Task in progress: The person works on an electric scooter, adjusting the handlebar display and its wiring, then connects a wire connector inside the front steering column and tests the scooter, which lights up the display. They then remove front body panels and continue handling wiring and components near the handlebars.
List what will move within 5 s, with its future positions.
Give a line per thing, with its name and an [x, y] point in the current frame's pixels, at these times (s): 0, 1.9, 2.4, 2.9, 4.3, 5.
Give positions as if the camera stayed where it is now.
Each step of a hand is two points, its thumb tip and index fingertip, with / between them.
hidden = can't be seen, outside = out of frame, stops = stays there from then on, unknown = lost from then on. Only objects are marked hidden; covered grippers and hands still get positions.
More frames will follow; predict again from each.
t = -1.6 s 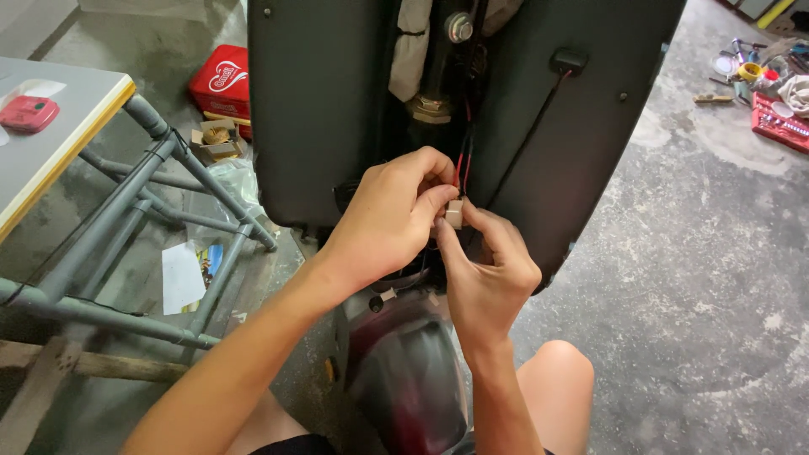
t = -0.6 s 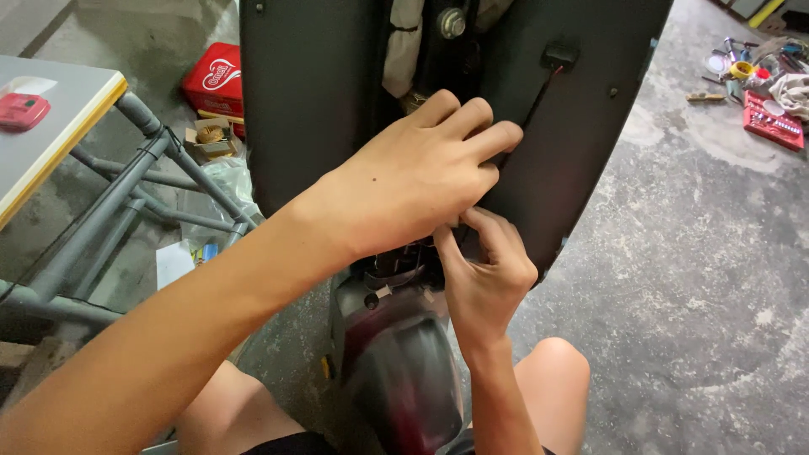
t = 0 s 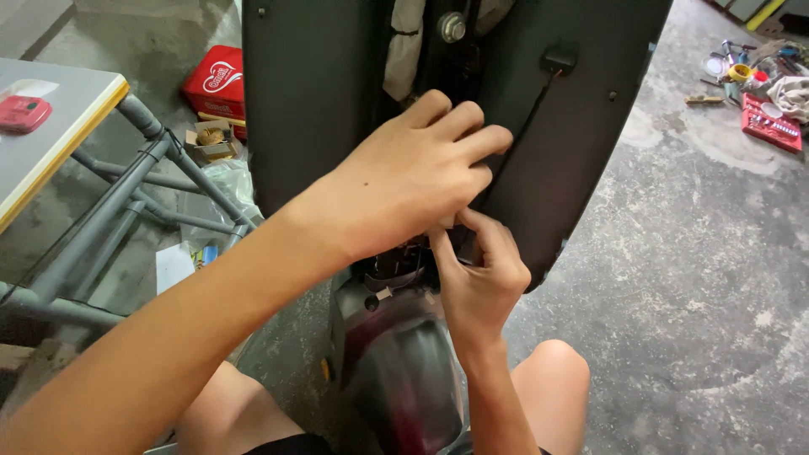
right hand: [439, 223]/[462, 209] outside outside outside outside outside

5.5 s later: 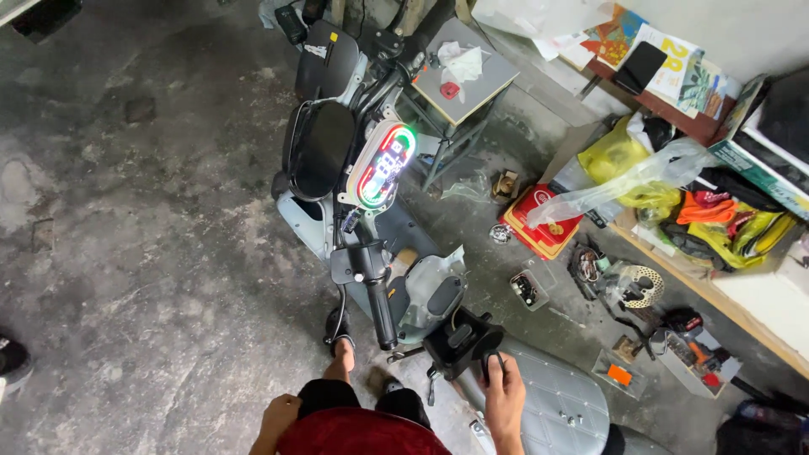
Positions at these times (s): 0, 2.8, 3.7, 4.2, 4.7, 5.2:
left hand: [302, 395]/[300, 398] [326, 432]/[331, 428] [190, 305]/[199, 310] [303, 204]/[308, 209] [313, 196]/[320, 198] [319, 196]/[319, 200]
right hand: [494, 360]/[488, 359] [650, 442]/[667, 426] [281, 261]/[286, 255] [247, 202]/[255, 199] [239, 187]/[247, 188] [285, 189]/[297, 194]

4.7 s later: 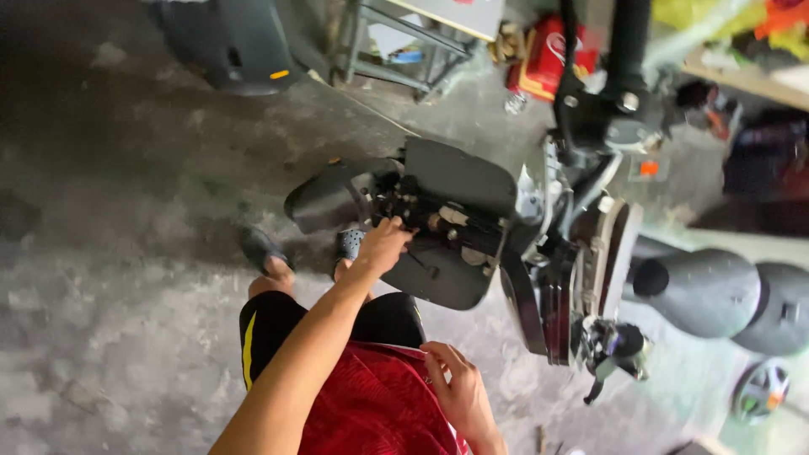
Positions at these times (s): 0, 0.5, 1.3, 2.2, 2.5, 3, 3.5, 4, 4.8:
white wire connector with red and black wires: [408, 240] [411, 252] [408, 247] [402, 243] [403, 243] [403, 221] [397, 217] [397, 215] [390, 213]
left hand: [401, 249]/[407, 244] [418, 251]/[413, 251] [417, 246]/[410, 244] [414, 243]/[403, 246] [411, 242]/[401, 240] [404, 221]/[399, 220] [395, 214]/[393, 215] [397, 209]/[394, 213] [394, 211]/[388, 212]
right hand: [428, 358]/[426, 347] [400, 282]/[403, 270] [412, 249]/[404, 247] [405, 249]/[395, 246] [394, 261]/[381, 253] [416, 225]/[408, 225] [414, 220]/[404, 231] [412, 219]/[401, 225] [412, 285]/[394, 290]

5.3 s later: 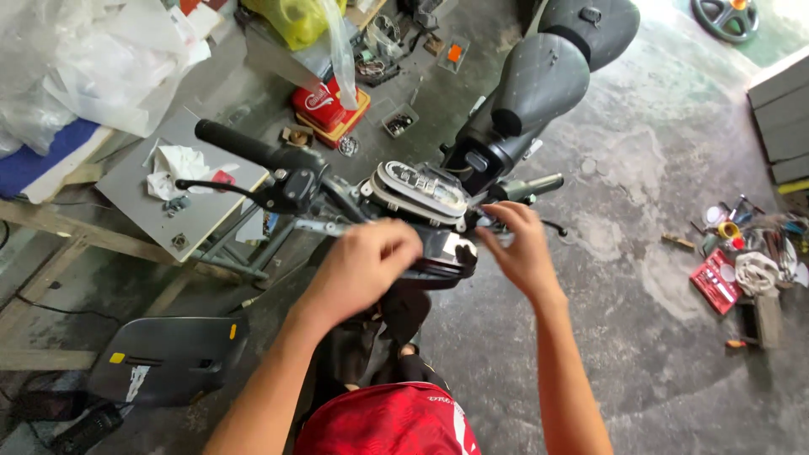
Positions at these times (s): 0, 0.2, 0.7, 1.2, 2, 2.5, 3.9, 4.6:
oval scooter display in white housing: [421, 191] [416, 193] [407, 188] [405, 199] [423, 183] [417, 185] [413, 183] [421, 201]
left hand: [413, 247]/[413, 247] [451, 197]/[446, 187] [474, 190]/[465, 186] [460, 166]/[454, 168] [460, 135]/[449, 136] [420, 139]/[413, 140] [435, 176]/[424, 186] [432, 182]/[422, 188]
right hand: [480, 229]/[489, 207] [476, 217]/[485, 192] [484, 204]/[489, 189] [486, 195]/[488, 177] [475, 146]/[476, 138] [479, 149]/[480, 141] [479, 149]/[484, 141] [485, 167]/[491, 155]

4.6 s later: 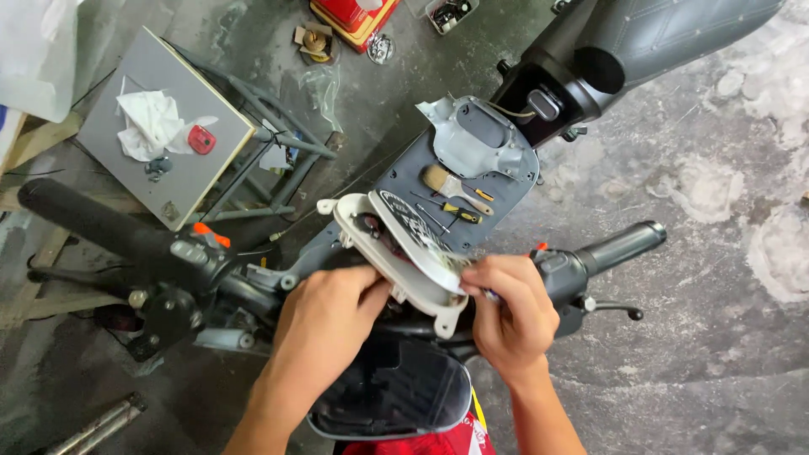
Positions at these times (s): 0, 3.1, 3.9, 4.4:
oval scooter display in white housing: [402, 250] [485, 278] [382, 235] [403, 232]
black scooter handlebar with headlight: [386, 339] [386, 339] [333, 376] [353, 387]
left hand: [389, 287]/[379, 285] [427, 409]/[426, 383] [297, 356]/[314, 344] [321, 357]/[329, 332]
right hand: [472, 275]/[479, 272] [556, 346]/[558, 344] [454, 241]/[459, 224] [500, 251]/[491, 236]

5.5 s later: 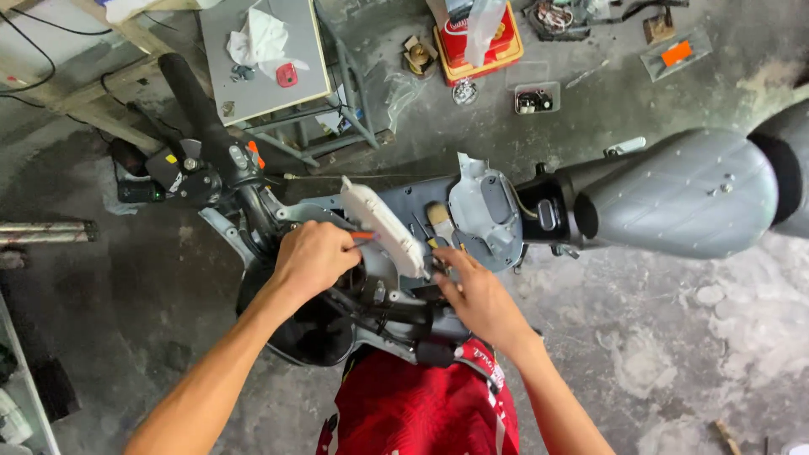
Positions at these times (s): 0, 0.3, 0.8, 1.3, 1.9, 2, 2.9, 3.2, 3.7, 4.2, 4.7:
white wire connector with red and black wires: hidden hidden hidden [267, 289] [307, 276] [310, 276] hidden hidden hidden hidden hidden
oval scooter display in white housing: [383, 229] [375, 226] [372, 217] [422, 213] [403, 205] [397, 206] [367, 202] [411, 182] [388, 191] [380, 184] [360, 185]
black scooter handlebar with headlight: [322, 297] [323, 302] [316, 288] [278, 280] [188, 276] stops
left hand: [360, 254]/[349, 255] [347, 258]/[345, 260] [343, 255]/[349, 248] [251, 268]/[262, 269] [320, 287]/[328, 278] [323, 286]/[333, 278] [325, 264]/[321, 263] [329, 261]/[329, 262] [330, 261]/[329, 259] [326, 259]/[328, 256] [321, 261]/[322, 259]
right hand: [438, 277]/[439, 252] [400, 284]/[402, 274] [365, 259]/[386, 265] [411, 263]/[415, 247] [395, 252]/[409, 252] [390, 249]/[404, 246] [358, 244]/[374, 245] [410, 236]/[418, 235] [385, 237]/[397, 236] [376, 231]/[392, 234] [359, 228]/[373, 238]

